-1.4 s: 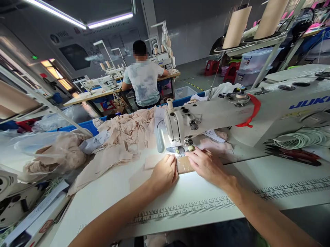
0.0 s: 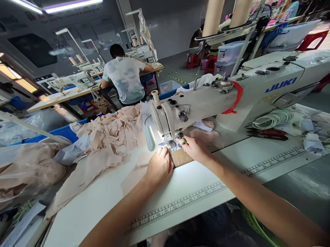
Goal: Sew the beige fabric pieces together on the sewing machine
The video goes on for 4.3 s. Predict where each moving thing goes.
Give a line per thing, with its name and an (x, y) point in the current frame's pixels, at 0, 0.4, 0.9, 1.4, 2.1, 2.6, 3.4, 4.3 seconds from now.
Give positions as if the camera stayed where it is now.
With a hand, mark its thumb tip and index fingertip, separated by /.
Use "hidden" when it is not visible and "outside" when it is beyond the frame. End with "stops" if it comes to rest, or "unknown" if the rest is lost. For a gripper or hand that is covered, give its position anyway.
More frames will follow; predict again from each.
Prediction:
beige fabric panel: (135, 177) (131, 177) (143, 193) (126, 224) (106, 195) stops
beige fabric panel: hidden hidden hidden hidden (113, 162) (126, 184) (157, 182) (159, 183)
small pale fabric piece: hidden hidden (162, 164) (163, 167) (164, 165) (163, 164) (171, 157) (170, 158)
left hand: (169, 158)/(171, 157) (157, 154)/(158, 154) (156, 171)/(153, 180) (130, 180)/(126, 190) (114, 157)/(116, 157) (120, 183)/(122, 182) (169, 159)/(165, 162) (167, 159)/(164, 163)
right hand: (179, 140)/(182, 147) (180, 145)/(182, 151) (157, 173)/(163, 162) (167, 163)/(167, 167) (178, 155)/(180, 162) (178, 162)/(171, 164) (178, 170)/(169, 168) (185, 162)/(175, 160)

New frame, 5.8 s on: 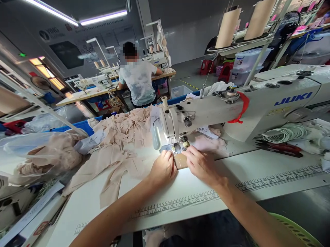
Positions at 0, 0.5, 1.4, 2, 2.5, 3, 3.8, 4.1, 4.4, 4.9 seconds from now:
beige fabric panel: (112, 184) (112, 184) (112, 184) (114, 184) (87, 239) hidden hidden hidden hidden hidden
beige fabric panel: (144, 167) (144, 165) (143, 162) (153, 183) outside hidden hidden hidden hidden hidden
small pale fabric piece: hidden hidden hidden (167, 172) outside hidden hidden hidden hidden hidden
small pale fabric piece: hidden hidden hidden hidden hidden hidden (200, 142) (201, 143) (173, 162) (171, 162)
left hand: (173, 162)/(176, 161) (173, 162)/(175, 161) (172, 159)/(176, 157) (155, 165)/(149, 169) outside unknown
right hand: (190, 156)/(183, 157) (184, 150)/(184, 152) (186, 143)/(188, 152) (159, 227)/(154, 196) (200, 240)/outside (205, 233)/(199, 232) (211, 142)/(209, 144) (212, 145)/(211, 146) (212, 145)/(211, 148) (214, 142)/(213, 143)

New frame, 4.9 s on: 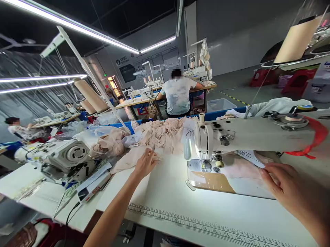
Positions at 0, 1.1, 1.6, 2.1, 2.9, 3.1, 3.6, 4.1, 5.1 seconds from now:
beige fabric panel: (151, 159) (172, 185) (172, 186) (164, 180) (168, 175) (168, 174) (169, 171) (169, 169) (173, 191)
left hand: (154, 160)/(156, 158) (197, 175)/(194, 176) (194, 174)/(193, 176) (192, 172)/(194, 176) (198, 178)/(205, 174) (200, 176)/(206, 174) (199, 177)/(204, 175) (200, 175)/(204, 175) (184, 178)/(180, 185)
right hand: (261, 173)/(260, 174) (205, 186)/(205, 187) (209, 184)/(207, 187) (208, 185)/(205, 185) (218, 176)/(213, 179) (218, 176)/(214, 179) (216, 164)/(216, 170) (216, 163)/(217, 171) (191, 180)/(193, 177)

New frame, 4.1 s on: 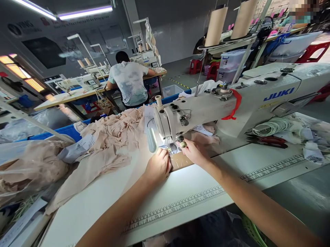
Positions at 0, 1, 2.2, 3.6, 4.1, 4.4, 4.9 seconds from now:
small pale fabric piece: hidden (165, 167) (167, 169) (170, 161) (170, 160) (171, 161) hidden
beige fabric panel: (138, 169) (147, 191) (118, 187) stops
beige fabric panel: hidden hidden (88, 173) (155, 187) (154, 186) (141, 183) (141, 175)
left hand: (169, 160)/(172, 158) (155, 173)/(152, 181) (74, 154)/(82, 156) (166, 161)/(163, 164) (164, 160)/(164, 163) (169, 172)/(176, 166) (169, 166)/(174, 159)
right hand: (179, 144)/(181, 150) (162, 168)/(163, 165) (182, 157)/(178, 162) (185, 161)/(180, 166) (182, 165)/(176, 167) (180, 166)/(174, 166) (187, 155)/(182, 156)

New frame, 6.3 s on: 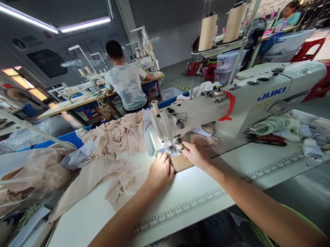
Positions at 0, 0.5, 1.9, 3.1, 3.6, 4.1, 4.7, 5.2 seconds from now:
beige fabric panel: (140, 172) (149, 179) hidden hidden hidden hidden hidden hidden
small pale fabric piece: hidden hidden hidden (195, 143) hidden hidden (166, 166) (170, 161)
beige fabric panel: hidden hidden hidden hidden hidden (119, 166) (125, 175) (149, 185)
left hand: (169, 164)/(172, 160) (148, 158)/(147, 158) outside (186, 144)/(188, 146) (146, 169)/(148, 169) (118, 163)/(119, 167) (125, 166)/(125, 170) (169, 165)/(163, 166)
right hand: (179, 146)/(182, 153) (166, 188)/(160, 174) (214, 160)/(212, 161) (206, 141)/(204, 143) unknown

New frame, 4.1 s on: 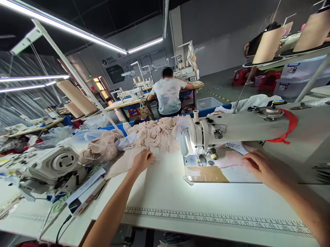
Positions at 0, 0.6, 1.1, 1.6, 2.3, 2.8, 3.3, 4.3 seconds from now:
small pale fabric piece: hidden (192, 172) (198, 168) (196, 171) (198, 169) (198, 167) hidden hidden
beige fabric panel: (151, 158) (155, 165) (174, 182) (173, 184) (174, 185) (163, 177) (161, 178) (163, 171)
left hand: (150, 155)/(150, 158) (157, 158)/(156, 162) (197, 171)/(190, 170) (192, 169)/(190, 171) (194, 168)/(192, 171) (195, 170)/(197, 173) (196, 174)/(202, 172) (196, 170)/(201, 170)
right hand: (245, 159)/(245, 160) (221, 176)/(214, 173) (201, 178)/(201, 178) (204, 177)/(201, 177) (209, 176)/(202, 176) (205, 178)/(203, 179) (209, 171)/(205, 173) (210, 156)/(214, 164)

